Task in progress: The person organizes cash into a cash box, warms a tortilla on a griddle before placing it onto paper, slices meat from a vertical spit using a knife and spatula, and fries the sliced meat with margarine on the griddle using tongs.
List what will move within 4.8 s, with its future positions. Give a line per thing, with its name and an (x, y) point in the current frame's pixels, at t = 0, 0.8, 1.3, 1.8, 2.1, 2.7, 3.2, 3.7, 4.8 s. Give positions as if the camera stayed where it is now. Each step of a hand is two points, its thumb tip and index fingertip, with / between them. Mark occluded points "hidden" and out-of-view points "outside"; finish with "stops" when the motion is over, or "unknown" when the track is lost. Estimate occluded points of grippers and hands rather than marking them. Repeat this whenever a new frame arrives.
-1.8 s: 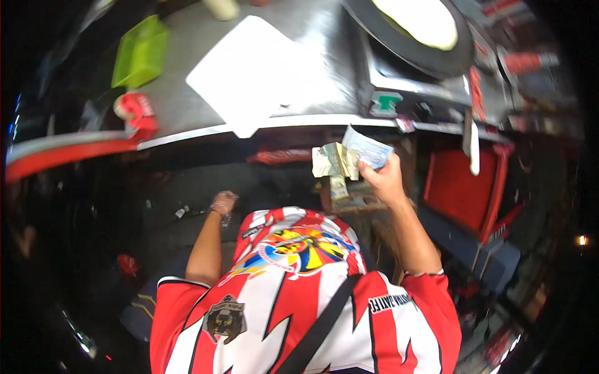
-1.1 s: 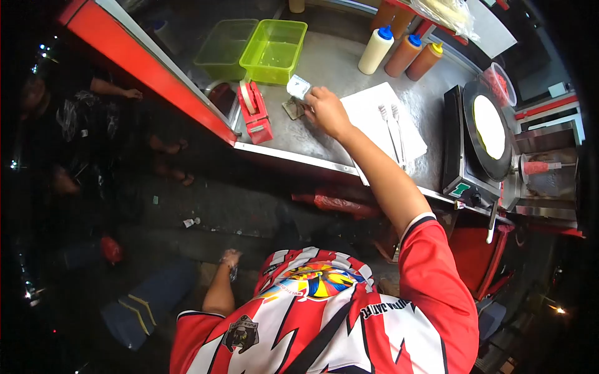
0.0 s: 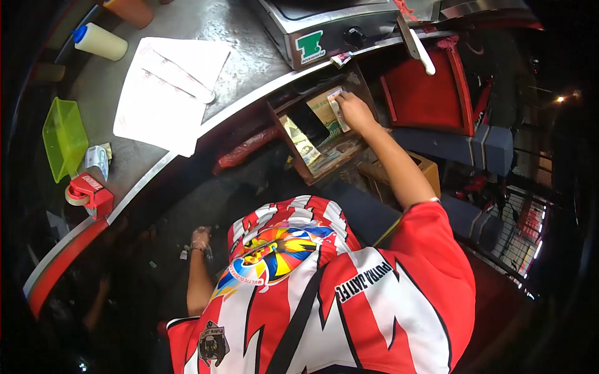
bunch of blue and yellowish banknotes: (97, 159) (97, 159) (97, 159) (97, 159) (97, 159) (97, 159) (97, 159) (97, 159) (62, 330)
bunch of purple and grey banknotes: (338, 108) (343, 115) (327, 131) (315, 112) (315, 112) (324, 128) (311, 126) (172, 165) (95, 318)
left hand: (209, 227)/(209, 232) (220, 228)/(220, 232) (218, 218)/(217, 223) (215, 221)/(215, 224) (214, 224)/(213, 228) (218, 217)/(218, 221) (218, 226)/(216, 230) (208, 227)/(208, 230) (190, 235)/(192, 235)
right hand: (340, 106)/(339, 103) (339, 99)/(337, 92) (329, 116)/(318, 111) (288, 127)/(284, 125) (291, 125)/(288, 124) (332, 123)/(322, 112) (315, 117)/(318, 112) (152, 150)/(152, 148) (78, 324)/(72, 319)

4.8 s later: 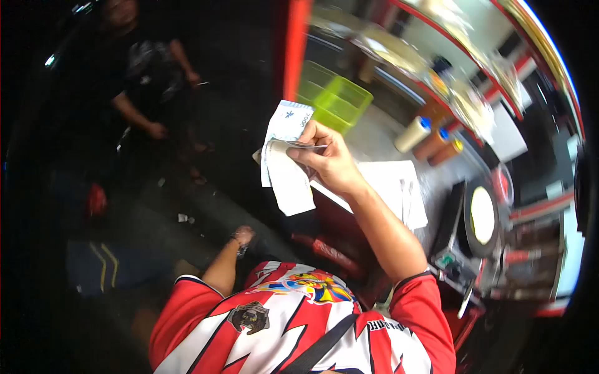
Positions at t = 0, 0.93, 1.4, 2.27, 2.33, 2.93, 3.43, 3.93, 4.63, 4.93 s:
bunch of blue and yellowish banknotes: (288, 122) (172, 115) hidden hidden hidden hidden hidden hidden hidden hidden
bunch of purple and grey banknotes: (290, 180) (175, 140) hidden hidden hidden hidden hidden hidden hidden hidden
metal tongs: (407, 198) (407, 198) (407, 198) (407, 198) (407, 198) (407, 198) (407, 198) (407, 198) (491, 254) (487, 238)
left hand: (254, 234)/(250, 234) (226, 290)/(225, 294) (224, 282)/(220, 283) (292, 233)/(288, 232) (292, 235)/(287, 234) (293, 228)/(289, 227) (256, 222)/(256, 221) (269, 223)/(265, 223) (271, 231)/(267, 231) (281, 258)/(278, 255)
right hand: (291, 154)/(301, 150) (172, 125)/(174, 121) (201, 177)/(200, 169) (373, 295)/(373, 289) (375, 294)/(378, 287) (373, 314)/(371, 309) (386, 300)/(384, 297) (399, 272)/(393, 278) (487, 274)/(496, 262) (494, 257)/(498, 245)

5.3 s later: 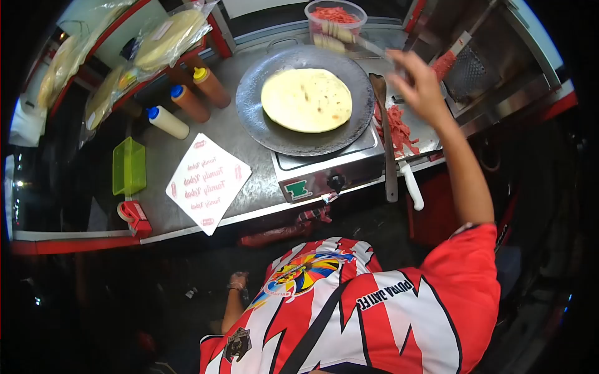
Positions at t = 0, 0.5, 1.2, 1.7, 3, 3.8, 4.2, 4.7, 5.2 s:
metal tongs: (356, 45) (349, 119) (211, 186) stops
long wooden spatula: (387, 138) (387, 138) (387, 138) (425, 131) (472, 174) (414, 169) (414, 188) (422, 124) (420, 118)
long white-handled knife: (404, 166) (404, 166) (404, 166) (404, 166) (404, 166) (404, 166) (412, 171) (437, 205) (474, 110)
left hand: (246, 275)/(246, 275) (224, 264)/(226, 260) (221, 264)/(218, 266) (291, 256)/(286, 259) (402, 233)/(397, 233) (357, 240)/(339, 228) (359, 241)/(352, 239) (384, 173)/(384, 187) (405, 178)/(398, 183)
right hand: (390, 79)/(386, 56) (370, 148)/(371, 127) (297, 202)/(299, 188) (424, 178)/(429, 160) (487, 213)/(486, 194) (423, 203)/(423, 193) (417, 188)/(406, 188) (464, 247)/(455, 246) (471, 188)/(472, 179)

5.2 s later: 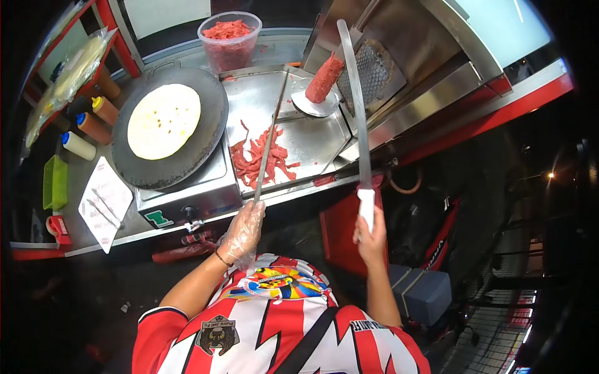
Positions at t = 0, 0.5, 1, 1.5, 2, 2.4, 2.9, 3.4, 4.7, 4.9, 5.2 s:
long wooden spatula: (271, 138) (283, 138) (283, 133) (282, 131) (283, 130) (283, 129) (283, 130) (282, 128) (285, 118) (284, 120) (281, 138)
long white-handled knife: (360, 122) (338, 74) (341, 70) (330, 87) (337, 68) (336, 93) (334, 80) (333, 106) (327, 138) (345, 162) (336, 87)
left hand: (266, 209)/(262, 214) (288, 198)/(284, 207) (292, 194)/(285, 203) (294, 194)/(285, 200) (293, 194)/(285, 199) (294, 191)/(286, 197) (293, 191)/(285, 198) (294, 192)/(284, 198) (299, 167)/(291, 177) (297, 173)/(289, 181) (297, 207)/(287, 214)
right hand: (360, 218)/(363, 208) (333, 158)/(340, 147) (336, 149)/(345, 138) (329, 160)/(338, 150) (334, 149)/(344, 137) (326, 170)/(338, 159) (325, 165)/(336, 155) (324, 182)/(336, 171) (342, 206)/(350, 196) (367, 236)/(373, 222) (333, 169)/(341, 160)

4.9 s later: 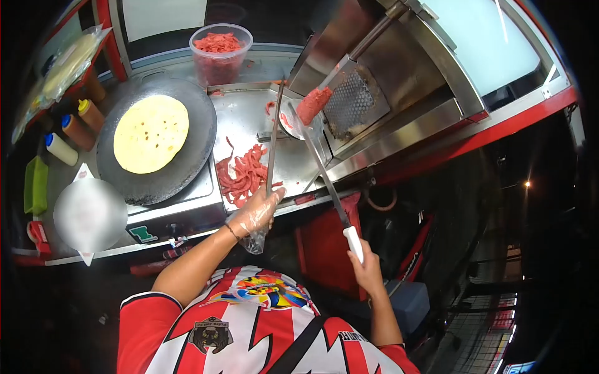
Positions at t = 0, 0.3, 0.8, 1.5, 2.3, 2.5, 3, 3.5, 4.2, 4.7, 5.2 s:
long wooden spatula: (273, 142) (271, 159) (274, 153) (270, 148) (271, 157) (272, 150) (275, 142) (267, 154) (272, 152) (275, 139) (266, 156)
long white-handled knife: (328, 182) (323, 110) (309, 111) (329, 172) (318, 101) (313, 150) (305, 130) (333, 160) (312, 106) (310, 152) (335, 182)
left hand: (283, 193)/(274, 200) (282, 226)/(272, 231) (290, 207)/(279, 214) (280, 203)/(270, 210) (282, 222)/(271, 225) (283, 213)/(272, 217) (287, 193)/(277, 196) (273, 216)/(266, 218) (285, 217)/(274, 219) (288, 191)/(278, 191) (274, 218)/(265, 222)
right hand: (348, 252)/(353, 239) (316, 189)/(324, 180) (305, 189)/(312, 182) (344, 248)/(349, 237) (301, 179)/(308, 173) (299, 221)/(307, 210) (308, 202)/(315, 197) (348, 246)/(350, 238) (301, 185)/(308, 178) (324, 220)/(331, 212) (351, 256)/(353, 250)

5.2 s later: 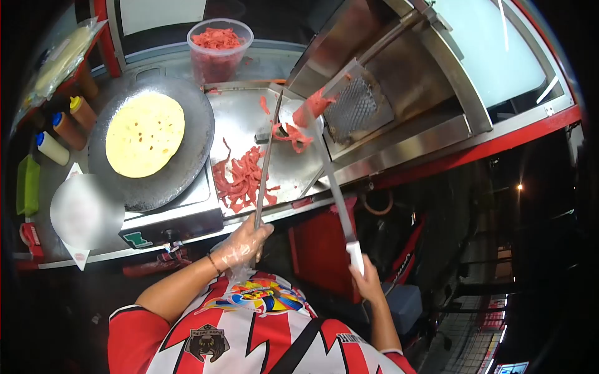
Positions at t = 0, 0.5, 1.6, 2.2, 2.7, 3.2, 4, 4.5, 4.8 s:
long wooden spatula: (266, 161) (272, 164) (268, 161) (274, 164) (277, 153) (263, 169) (271, 167) (273, 154) (271, 151)
long white-handled knife: (334, 187) (317, 130) (334, 174) (311, 135) (315, 162) (327, 195) (316, 114) (307, 133) (335, 190)
left hand: (273, 225)/(264, 228) (286, 234)/(274, 235) (277, 224)/(268, 227) (288, 233)/(276, 233) (292, 218)/(281, 211) (267, 240)/(260, 240) (281, 236)/(270, 234) (286, 220)/(275, 218) (280, 213)/(273, 215)
right hand: (348, 262)/(350, 256) (301, 200)/(307, 194) (352, 252)/(355, 245) (300, 205)/(307, 198) (329, 233)/(335, 227) (350, 266)/(353, 258) (300, 194)/(305, 191) (314, 204)/(322, 199) (357, 264)/(361, 257)

